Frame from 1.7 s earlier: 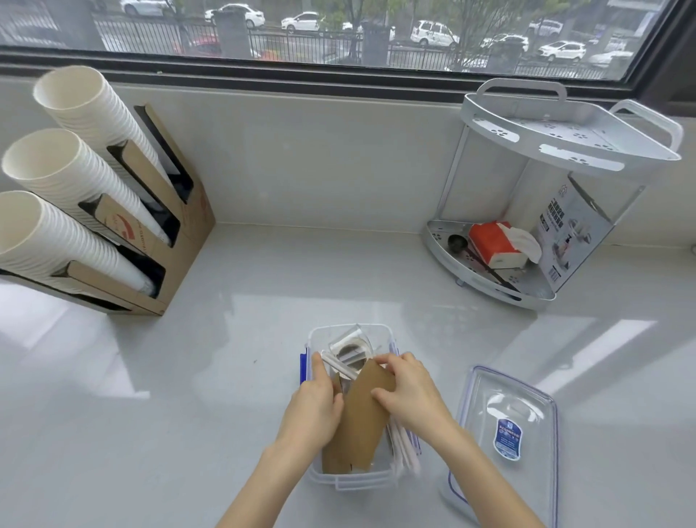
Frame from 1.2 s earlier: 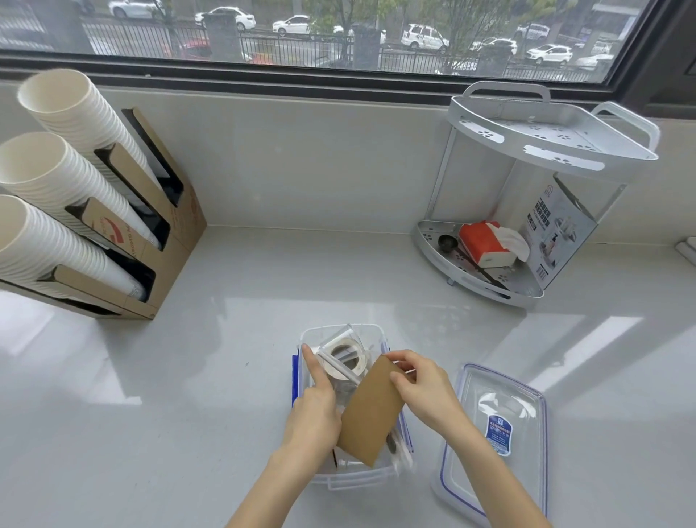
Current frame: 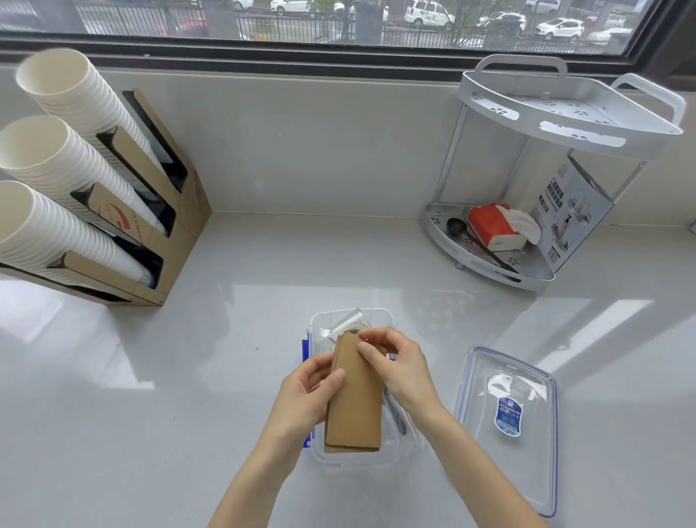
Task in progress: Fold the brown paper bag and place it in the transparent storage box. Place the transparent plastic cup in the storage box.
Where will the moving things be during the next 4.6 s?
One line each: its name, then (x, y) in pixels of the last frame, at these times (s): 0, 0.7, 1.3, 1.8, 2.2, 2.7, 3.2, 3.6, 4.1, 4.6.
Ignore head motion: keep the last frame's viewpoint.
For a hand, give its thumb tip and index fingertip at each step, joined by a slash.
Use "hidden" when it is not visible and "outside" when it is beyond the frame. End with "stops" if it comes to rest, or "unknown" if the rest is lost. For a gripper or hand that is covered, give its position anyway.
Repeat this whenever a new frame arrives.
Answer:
brown paper bag: (355, 394) (322, 398) (321, 405) (318, 405) (323, 432) stops
brown paper bag: (350, 398) (318, 401) (321, 404) (318, 405) (321, 428) stops
transparent plastic cup: hidden hidden hidden hidden (347, 400) (351, 392) (351, 386) (343, 373) (346, 385) (346, 392)
transparent plastic cup: hidden hidden hidden hidden (371, 418) (363, 423) (361, 422) (379, 359) (349, 376) (346, 386)
left hand: (345, 370)/(350, 359) (315, 374)/(315, 362) (320, 380)/(318, 360) (319, 387)/(311, 364) (336, 370)/(339, 358) (348, 370)/(355, 345) (339, 365)/(340, 369) (333, 369)/(332, 369) (356, 386)/(339, 349) (351, 378)/(344, 351)
right hand: (359, 343)/(355, 335) (330, 373)/(319, 363) (322, 392)/(312, 378) (318, 401)/(314, 389) (363, 391)/(349, 375) (365, 430)/(350, 411) (365, 426)/(355, 409) (388, 360)/(388, 343) (354, 370)/(355, 348) (352, 381)/(353, 360)

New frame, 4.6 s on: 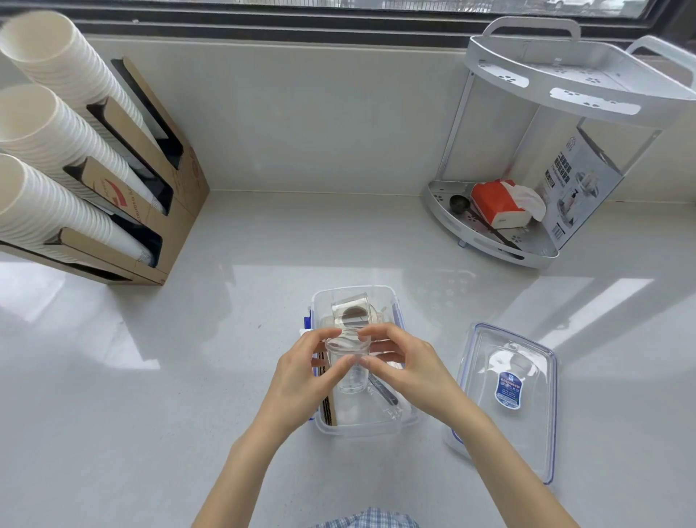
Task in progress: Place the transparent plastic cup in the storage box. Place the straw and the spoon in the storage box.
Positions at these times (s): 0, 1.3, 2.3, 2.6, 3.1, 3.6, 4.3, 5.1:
transparent plastic cup: (349, 366) (339, 361) (344, 369) (346, 371) (340, 394) (344, 398) (345, 386) (345, 386)
transparent plastic cup: (351, 310) (351, 312) (345, 353) (347, 359) hidden hidden hidden hidden
white label roll: (356, 320) (356, 320) (356, 320) (356, 320) (356, 320) (356, 320) (353, 318) (335, 314)
single wrapped straw: (356, 326) (356, 326) (356, 326) (356, 326) (356, 326) (356, 326) (333, 333) (329, 335)
left hand: (354, 352)/(347, 327) (340, 358)/(337, 358) (343, 358)/(328, 340) (348, 359)/(347, 341) (340, 371)/(337, 348) (334, 375)/(346, 353) (315, 339)/(306, 314) (316, 340)/(311, 330)
right hand: (355, 356)/(356, 335) (363, 313)/(362, 309) (348, 354)/(332, 345) (355, 357)/(337, 345) (343, 378)/(332, 369) (344, 377)/(341, 370) (370, 331)/(362, 307) (358, 328)/(347, 311)

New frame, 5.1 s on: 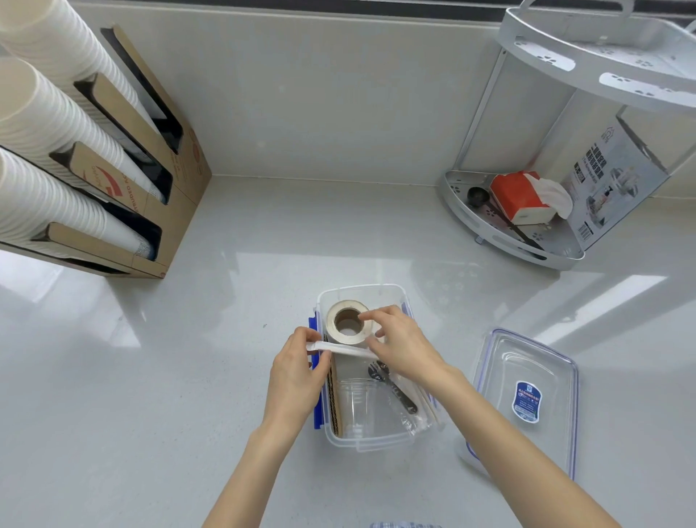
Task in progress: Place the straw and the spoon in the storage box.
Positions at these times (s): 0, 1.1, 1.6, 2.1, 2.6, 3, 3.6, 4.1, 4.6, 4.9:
single wrapped straw: (343, 349) (339, 354) (330, 328) (353, 370) (385, 408) (387, 410) (377, 400) (371, 384) (366, 350) (406, 356)
bunch of wrapped straws: (420, 401) (391, 341) (409, 369) (426, 374) (429, 399) (422, 402) (425, 412) (391, 411) (376, 360) (416, 364)
white plastic spoon: hidden hidden hidden (401, 325) (392, 342) (387, 343) (386, 331) (379, 315) (468, 305) (478, 311)
wrapped black spork: (393, 388) (373, 357) (394, 349) (426, 337) (421, 348) (408, 349) (407, 344) (403, 363) (472, 349) (481, 358)
left hand: (326, 347)/(321, 335) (325, 325)/(327, 319) (297, 296)/(292, 280) (305, 296)/(320, 291) (381, 325)/(400, 338) (392, 332)/(401, 334) (390, 319)/(399, 344) (372, 304)/(387, 325) (341, 270)/(354, 281) (409, 313)/(414, 321)
right hand: (370, 334)/(359, 315) (389, 375)/(398, 333) (389, 364)/(396, 340) (401, 347)/(387, 334) (396, 358)/(392, 387) (386, 352)/(368, 386) (396, 332)/(367, 370) (389, 321)/(361, 360) (474, 309)/(449, 327) (484, 316)/(456, 332)

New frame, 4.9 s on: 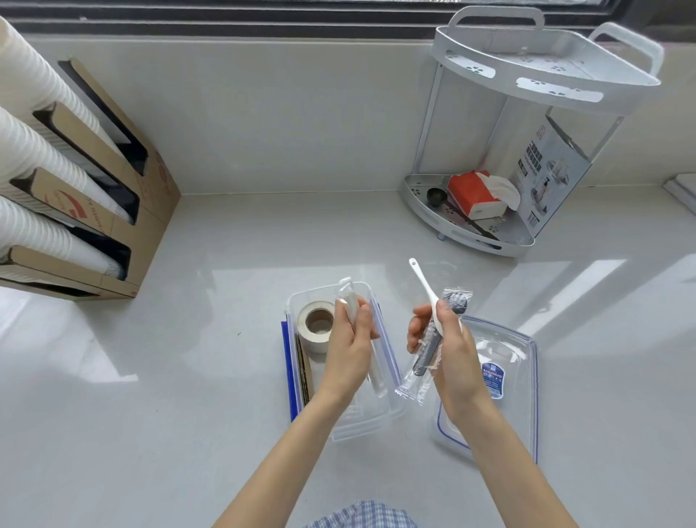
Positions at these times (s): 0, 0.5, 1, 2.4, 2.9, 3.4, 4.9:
single wrapped straw: (361, 337) (372, 356) (361, 359) (370, 379) (370, 379) hidden hidden
bunch of wrapped straws: (361, 337) (374, 356) (362, 359) (361, 338) stops
white plastic spoon: (428, 294) (416, 295) (424, 303) (387, 323) (336, 326) (360, 356) (355, 368)
wrapped black spork: (436, 337) (427, 340) (435, 341) (407, 355) (376, 346) (370, 348) (362, 373)
left hand: (368, 303)/(373, 310) (381, 345)/(388, 355) (372, 337)/(370, 342) (380, 308)/(389, 307) (335, 307)/(350, 302) (360, 330)/(379, 332) (360, 329)/(366, 340)
right hand: (435, 298)/(410, 315) (406, 324)/(391, 317) (422, 311)/(403, 328) (385, 331)/(373, 350) (379, 344)/(357, 335) (371, 347)/(366, 349) (366, 373)/(365, 361)

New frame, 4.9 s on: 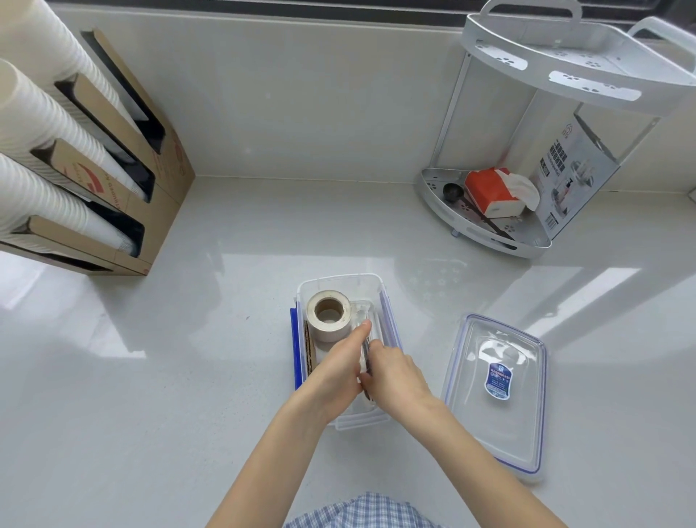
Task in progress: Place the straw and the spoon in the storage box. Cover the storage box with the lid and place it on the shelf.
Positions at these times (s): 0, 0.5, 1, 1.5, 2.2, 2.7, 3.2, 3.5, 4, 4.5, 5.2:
clear lid with blue trim: (497, 389) (497, 389) (497, 389) (501, 391) (483, 336) (361, 326) (352, 341) (350, 341) (350, 327) stops
transparent storage box with blue latches: (349, 352) (349, 352) (349, 352) (349, 352) (349, 352) (349, 352) (349, 352) (349, 352) (350, 336) stops
left hand: (370, 320)/(375, 332) (367, 316)/(362, 323) (424, 334)/(436, 329) (478, 391)/(460, 363) (432, 341)/(432, 314) (313, 356)/(318, 330) (314, 374)/(300, 347) (318, 372)/(309, 347) (312, 353)/(306, 323) (312, 351)/(306, 320) (315, 352)/(281, 327)
right hand: (373, 364)/(372, 353) (374, 357)/(375, 339) (467, 351)/(461, 335) (528, 415)/(543, 399) (516, 364)/(517, 344) (414, 347)/(410, 319) (402, 366)/(401, 334) (397, 363)/(399, 341) (386, 356)/(394, 352) (389, 352)/(394, 333) (389, 351)/(395, 327)

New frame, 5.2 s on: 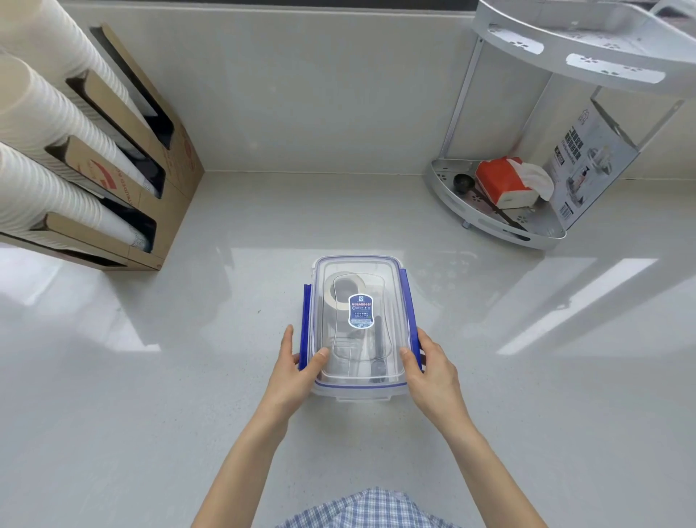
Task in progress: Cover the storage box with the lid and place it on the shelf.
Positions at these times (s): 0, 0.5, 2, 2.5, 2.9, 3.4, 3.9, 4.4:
white label roll: (346, 291) (346, 291) (380, 217) hidden hidden hidden hidden hidden
wrapped black spork: (378, 348) (378, 348) (429, 272) hidden hidden hidden hidden hidden
clear lid with blue trim: (360, 320) (360, 319) (411, 243) (514, 96) outside outside outside outside
transparent storage box with blue latches: (360, 329) (360, 329) (410, 256) (511, 124) outside outside outside (606, 7)
left hand: (328, 345)/(293, 320) (323, 346)/(309, 322) (374, 266)/(346, 226) (469, 134)/(420, 80) outside outside outside (633, 5)/outside
right hand: (402, 344)/(407, 320) (403, 344)/(413, 321) (471, 266)/(471, 233) (598, 120)/(596, 80) outside outside outside outside

